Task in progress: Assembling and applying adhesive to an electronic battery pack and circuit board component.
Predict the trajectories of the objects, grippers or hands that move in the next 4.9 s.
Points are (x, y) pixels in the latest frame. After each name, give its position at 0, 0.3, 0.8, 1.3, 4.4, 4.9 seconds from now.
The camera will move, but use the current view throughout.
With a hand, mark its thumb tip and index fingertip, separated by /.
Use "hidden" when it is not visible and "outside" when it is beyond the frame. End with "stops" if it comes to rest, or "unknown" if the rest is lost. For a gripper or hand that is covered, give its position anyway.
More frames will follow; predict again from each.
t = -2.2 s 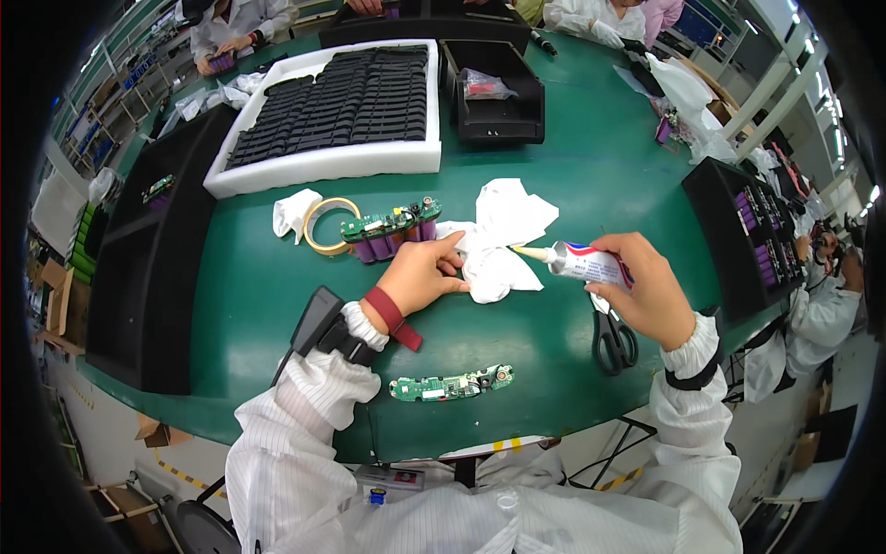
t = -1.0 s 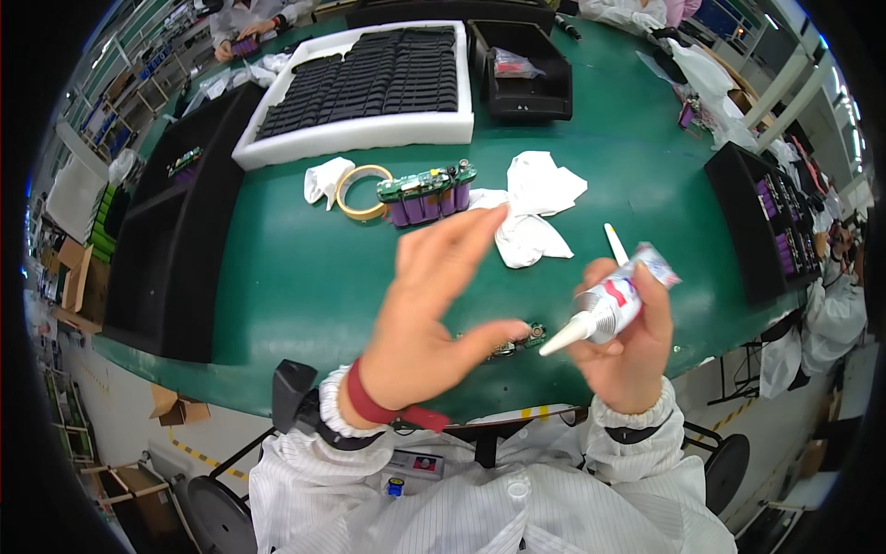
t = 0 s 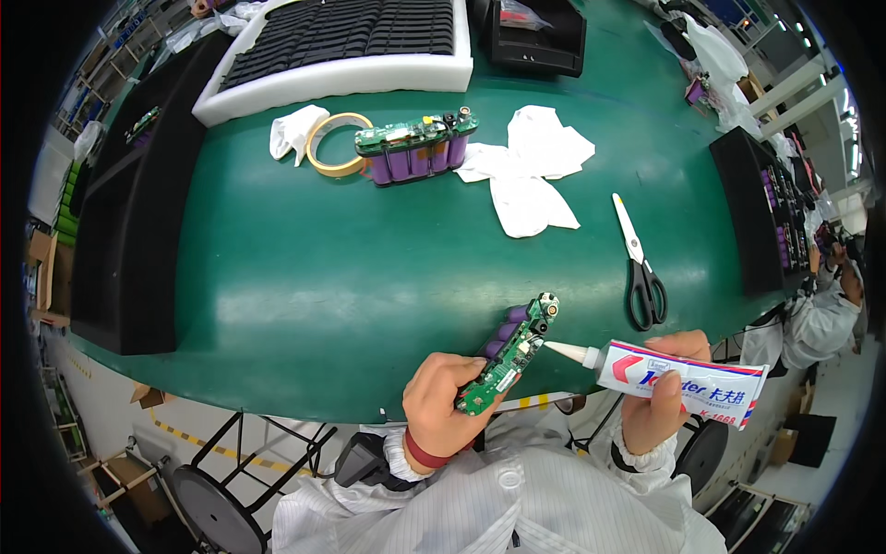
white adhesive tube: (671, 379) (657, 385) (652, 384) (650, 382) (651, 392) (648, 392)
right hand: (667, 376)/(653, 348) (647, 383)/(639, 355) (637, 380)/(633, 353) (638, 378)/(631, 350) (634, 387)/(636, 356) (629, 388)/(633, 356)

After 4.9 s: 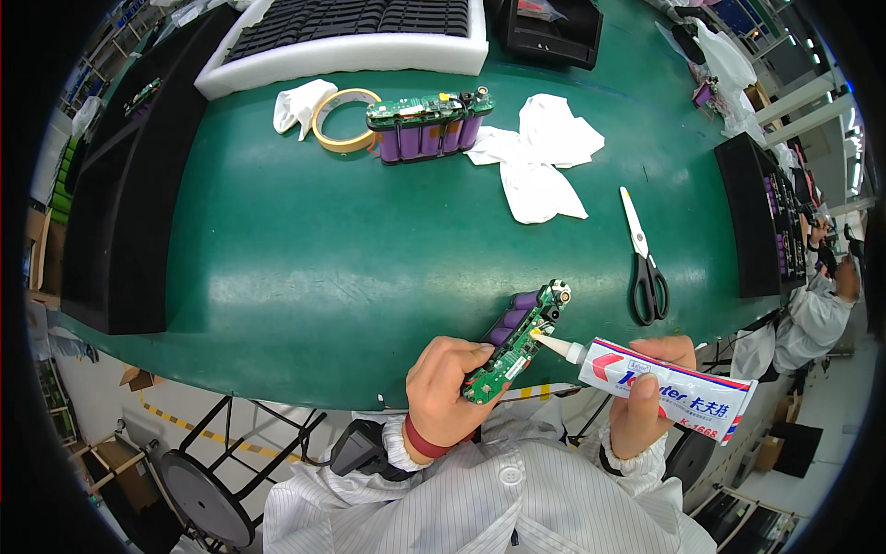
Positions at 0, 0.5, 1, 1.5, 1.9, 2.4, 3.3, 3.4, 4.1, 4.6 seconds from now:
white adhesive tube: (658, 384) (662, 387) (673, 341) (589, 206) (561, 178) (555, 168) stops
purple battery pack with circuit board: (516, 342) (517, 342) (506, 340) (392, 294) (285, 266) (228, 298) (141, 13) (142, 16) (187, 49) (203, 49)
left hand: (513, 367)/(485, 354) (515, 367)/(486, 354) (508, 362)/(485, 343) (403, 328)/(372, 307) (285, 301)/(262, 278) (220, 352)/(196, 297) (265, 183)/(263, 179) (264, 183)/(263, 179) (265, 193)/(267, 189) (269, 193)/(269, 192)
right hand: (639, 379)/(640, 348) (644, 383)/(645, 352) (695, 321)/(661, 319) (584, 188)/(575, 204) (573, 186)/(552, 196) (408, 388)/(379, 280) (177, 10)/outside (173, 15)/(188, 0) (208, 47)/(219, 38) (228, 44)/(232, 43)

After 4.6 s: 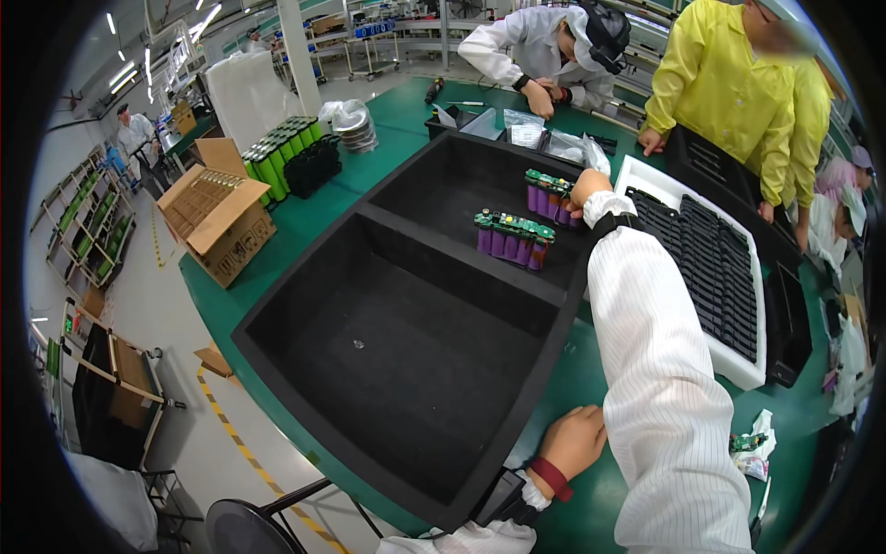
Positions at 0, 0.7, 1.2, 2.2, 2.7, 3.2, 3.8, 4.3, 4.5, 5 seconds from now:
purple battery pack with loose wires: hidden hidden hidden hidden hidden hidden (667, 534) (653, 540) stops
left hand: (603, 425)/(600, 422) (600, 413)/(598, 408) (564, 378)/(560, 374) (485, 375)/(479, 360) (444, 375)/(442, 361) (602, 438)/(598, 423) outside/(682, 539) outside/(685, 522) outside/(684, 523) outside/(692, 526)
right hand: (563, 203)/(567, 205) (717, 100)/(726, 92) unknown

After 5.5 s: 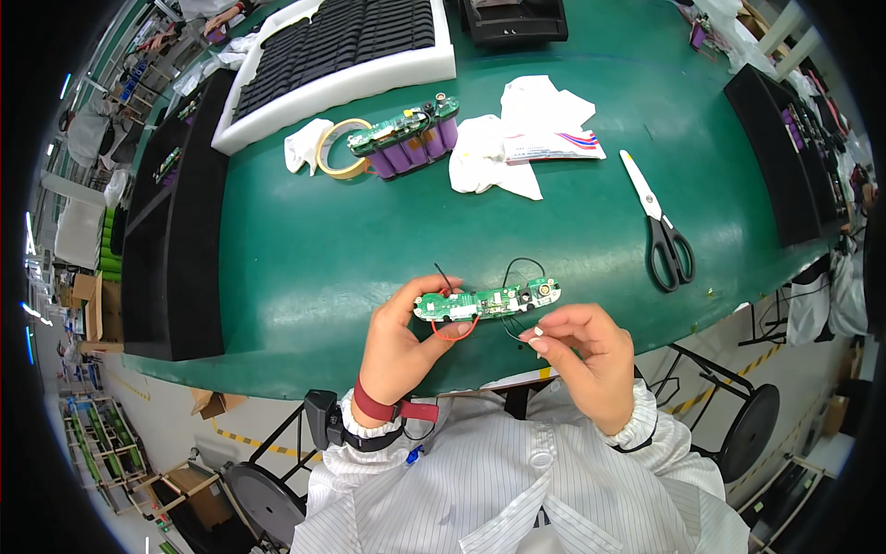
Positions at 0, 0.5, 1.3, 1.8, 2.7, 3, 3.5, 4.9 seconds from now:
purple battery pack with loose wires: (487, 302) (487, 304) (496, 302) (498, 302) (499, 288) (513, 285) (505, 293) (492, 304)
left hand: (467, 328)/(453, 284) (444, 338)/(431, 278) (486, 329)/(479, 308) (483, 326)/(483, 314) (503, 290)/(498, 284) (518, 286)/(513, 280) (490, 286)/(492, 274) (497, 285)/(480, 294)
right hand: (540, 338)/(541, 325) (537, 325)/(539, 312) (515, 325)/(524, 333) (509, 329)/(518, 338) (526, 302)/(532, 289) (538, 297)/(547, 288) (538, 301)/(542, 293) (515, 305)/(520, 297)

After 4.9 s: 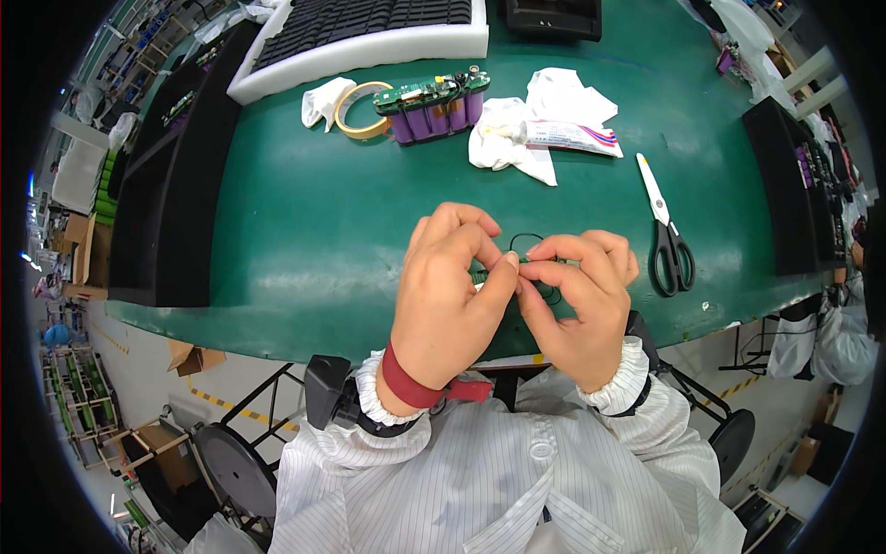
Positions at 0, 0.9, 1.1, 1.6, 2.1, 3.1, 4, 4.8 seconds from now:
purple battery pack with loose wires: (498, 280) (511, 267) (508, 272) (504, 280) (503, 276) (510, 273) (515, 272) (498, 272)
left hand: (506, 261)/(488, 267) (491, 229)/(487, 246) (494, 240)/(492, 251) (502, 274)/(496, 267) (502, 283)/(498, 267) (500, 286)/(495, 280) (498, 288)/(501, 278) (496, 279)/(485, 267)
right hand: (520, 284)/(529, 275) (538, 261)/(540, 257) (543, 265)/(544, 261) (525, 272)/(528, 266) (532, 265)/(535, 265) (566, 276)/(564, 264) (539, 298)/(549, 283) (526, 282)/(528, 268)

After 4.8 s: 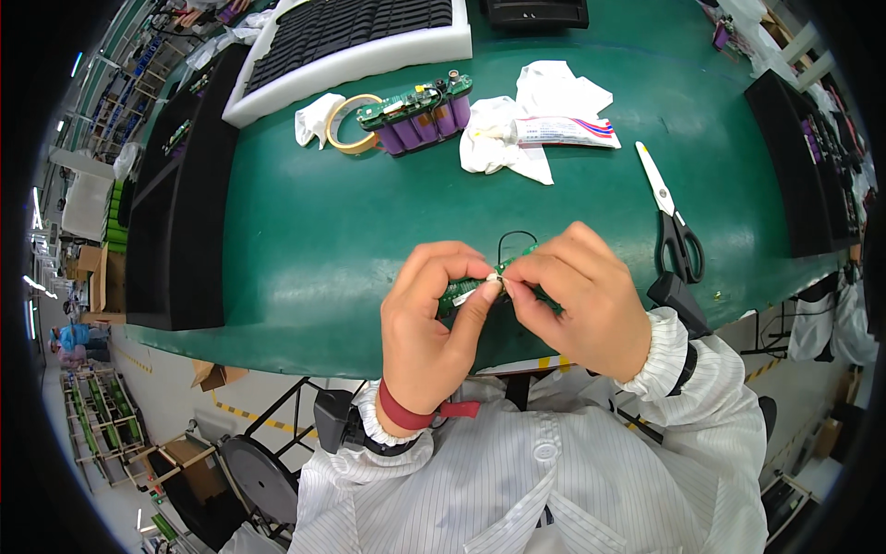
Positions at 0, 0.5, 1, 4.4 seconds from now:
purple battery pack with loose wires: (493, 281) (493, 284) (487, 284) (463, 295)
left hand: (492, 288)/(480, 277) (485, 284)/(479, 276) (497, 295)/(476, 267) (474, 296)/(455, 265)
right hand: (522, 289)/(522, 276) (520, 279)/(521, 266) (532, 266)/(530, 263) unknown

